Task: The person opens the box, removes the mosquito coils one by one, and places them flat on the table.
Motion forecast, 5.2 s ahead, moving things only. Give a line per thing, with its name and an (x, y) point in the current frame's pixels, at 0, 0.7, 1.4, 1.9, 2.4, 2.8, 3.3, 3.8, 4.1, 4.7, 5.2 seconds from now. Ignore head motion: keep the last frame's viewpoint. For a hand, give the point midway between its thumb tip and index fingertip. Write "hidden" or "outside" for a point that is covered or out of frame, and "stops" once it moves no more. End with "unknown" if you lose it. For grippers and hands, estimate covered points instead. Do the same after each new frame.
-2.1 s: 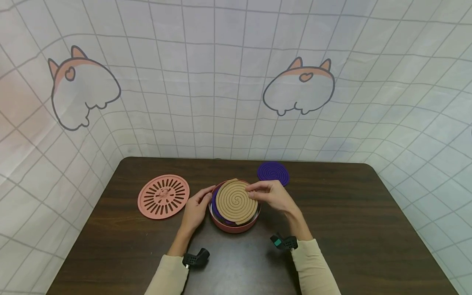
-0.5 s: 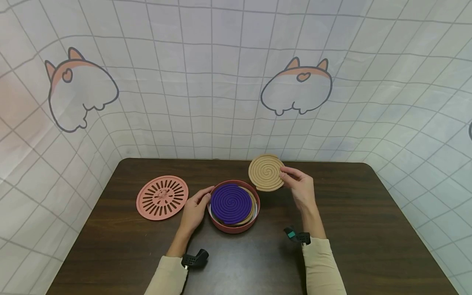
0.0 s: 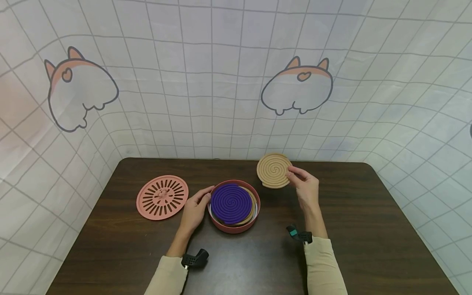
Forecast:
tan spiral mosquito coil: (274, 170) (292, 169) (303, 173) stops
right hand: (285, 169) (300, 170) (310, 175) (311, 176) (311, 177) (310, 179) (312, 178) (315, 175) (314, 172) (300, 166) (290, 164)

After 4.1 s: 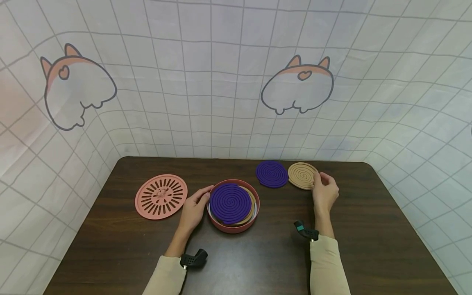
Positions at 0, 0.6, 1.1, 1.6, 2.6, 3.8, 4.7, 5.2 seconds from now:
right hand: (314, 171) (300, 166) (289, 164) (277, 166) (255, 174) (242, 187) (242, 192) (241, 193)

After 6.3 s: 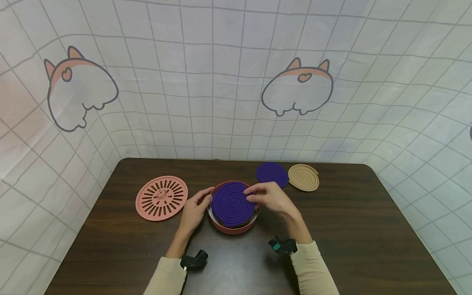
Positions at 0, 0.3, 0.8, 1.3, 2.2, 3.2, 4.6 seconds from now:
purple spiral mosquito coil: (233, 203) (238, 201) (245, 194) (254, 187) (272, 178) (293, 171) (315, 171)
right hand: (245, 195) (249, 192) (256, 187) (265, 182) (283, 176) (301, 172) (321, 174)

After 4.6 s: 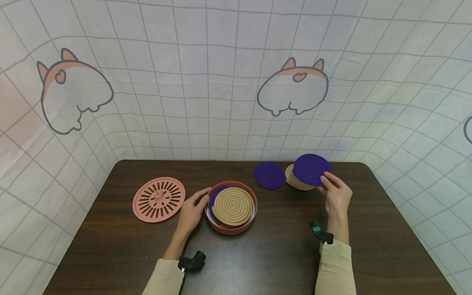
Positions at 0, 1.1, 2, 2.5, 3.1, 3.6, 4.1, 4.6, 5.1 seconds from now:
purple spiral mosquito coil: (312, 170) (331, 174) (337, 177) (336, 178) (333, 176) stops
right hand: (318, 173) (334, 178) (340, 180) (338, 180) (339, 180) (338, 181) (339, 178) (337, 173) (333, 169)

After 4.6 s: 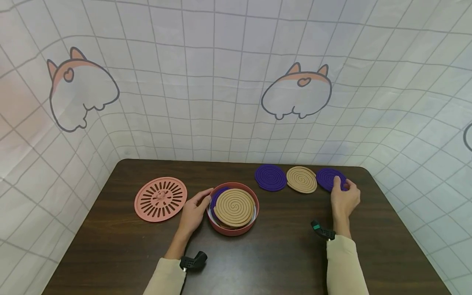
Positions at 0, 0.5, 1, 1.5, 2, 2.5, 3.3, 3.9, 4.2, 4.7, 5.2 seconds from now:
right hand: (338, 177) (334, 173) (327, 170) (310, 168) (292, 168) (274, 170) (254, 177) (243, 185) (241, 188) (239, 192) (240, 193)

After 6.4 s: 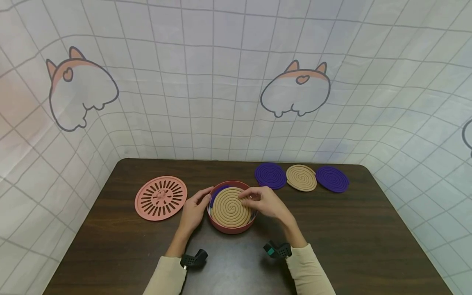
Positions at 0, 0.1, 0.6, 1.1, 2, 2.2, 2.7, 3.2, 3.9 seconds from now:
tan spiral mosquito coil: (232, 207) (232, 207) (232, 206) (235, 202) (253, 195) (257, 193) (269, 189) (274, 190) (274, 197)
right hand: (239, 199) (239, 199) (242, 196) (245, 193) (264, 189) (267, 187) (279, 184) (284, 185) (283, 191)

